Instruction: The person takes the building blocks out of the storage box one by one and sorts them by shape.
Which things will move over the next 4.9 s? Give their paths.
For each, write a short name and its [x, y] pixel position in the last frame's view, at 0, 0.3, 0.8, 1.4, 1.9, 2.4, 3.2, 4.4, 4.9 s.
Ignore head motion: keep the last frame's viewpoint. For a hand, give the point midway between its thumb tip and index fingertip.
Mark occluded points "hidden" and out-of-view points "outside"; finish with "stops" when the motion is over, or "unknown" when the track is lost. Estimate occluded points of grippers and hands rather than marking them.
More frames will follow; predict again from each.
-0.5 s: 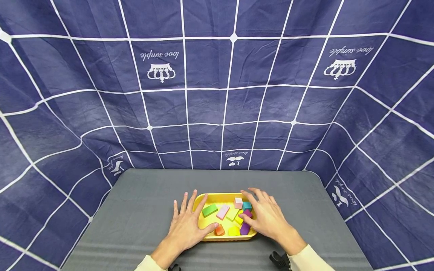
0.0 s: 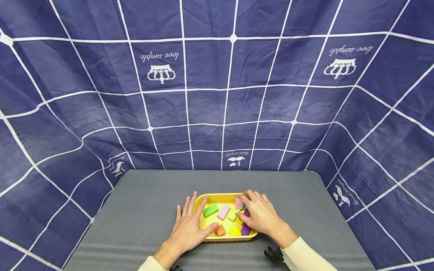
light pink cube block: [239, 203] [238, 205] [236, 209] [238, 205] [245, 198] [253, 193] [262, 199] stops
right hand: [235, 209] [234, 211] [235, 213] [236, 208] [244, 201] [252, 196] [261, 201] [252, 199] [245, 220]

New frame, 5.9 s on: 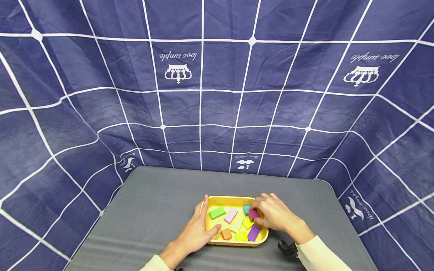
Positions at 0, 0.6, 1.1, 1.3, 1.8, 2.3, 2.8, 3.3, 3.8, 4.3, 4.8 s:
magenta cube block: [254, 215] [257, 212] [259, 208] [261, 206] [268, 202] [275, 199] [280, 199] [282, 203] stops
right hand: [250, 219] [254, 216] [258, 213] [259, 210] [265, 206] [273, 203] [279, 203] [280, 207] [280, 208] [279, 209] [270, 202]

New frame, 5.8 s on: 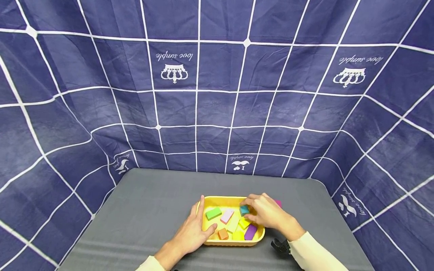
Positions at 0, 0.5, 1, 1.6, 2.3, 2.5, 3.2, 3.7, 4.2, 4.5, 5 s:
teal cube block: [244, 210] [244, 210] [244, 211] [244, 213] [243, 210] [243, 209] [245, 207] [250, 202] [258, 199] [263, 198] [272, 195]
right hand: [241, 214] [241, 214] [241, 216] [242, 217] [241, 213] [241, 211] [244, 210] [249, 205] [257, 202] [263, 200] [272, 198]

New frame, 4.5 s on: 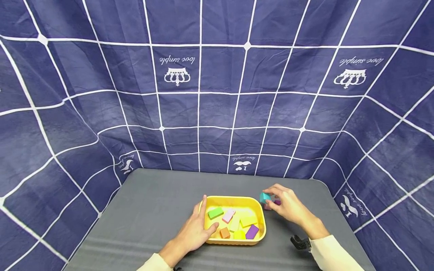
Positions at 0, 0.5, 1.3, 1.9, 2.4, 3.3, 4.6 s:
teal cube block: [264, 198] [273, 195] [286, 198] [288, 205] stops
right hand: [264, 200] [273, 198] [287, 201] [288, 207] [287, 208] [278, 201] [254, 202]

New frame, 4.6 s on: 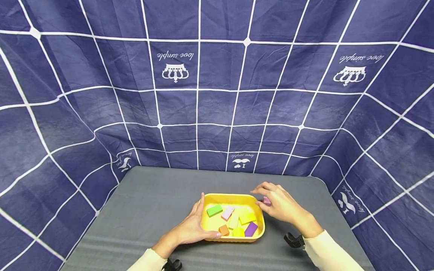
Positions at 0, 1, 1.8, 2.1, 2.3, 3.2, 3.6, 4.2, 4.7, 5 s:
yellow cube block: [238, 232] [238, 232] [236, 230] [235, 230] [235, 229] [242, 220] [248, 214] [253, 208] [261, 204] [267, 203]
right hand: [253, 200] [234, 228] [235, 235] [235, 233] [236, 232] [242, 224] [247, 217] [251, 211] [261, 208] [267, 207]

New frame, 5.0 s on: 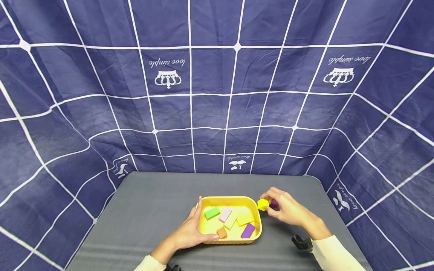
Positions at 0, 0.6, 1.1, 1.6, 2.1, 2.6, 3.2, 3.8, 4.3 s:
yellow cube block: [263, 204] [271, 199] [277, 195] [284, 195] [289, 195] [292, 196] [294, 201] stops
right hand: [262, 208] [270, 202] [276, 198] [284, 197] [290, 197] [293, 199] [294, 203] stops

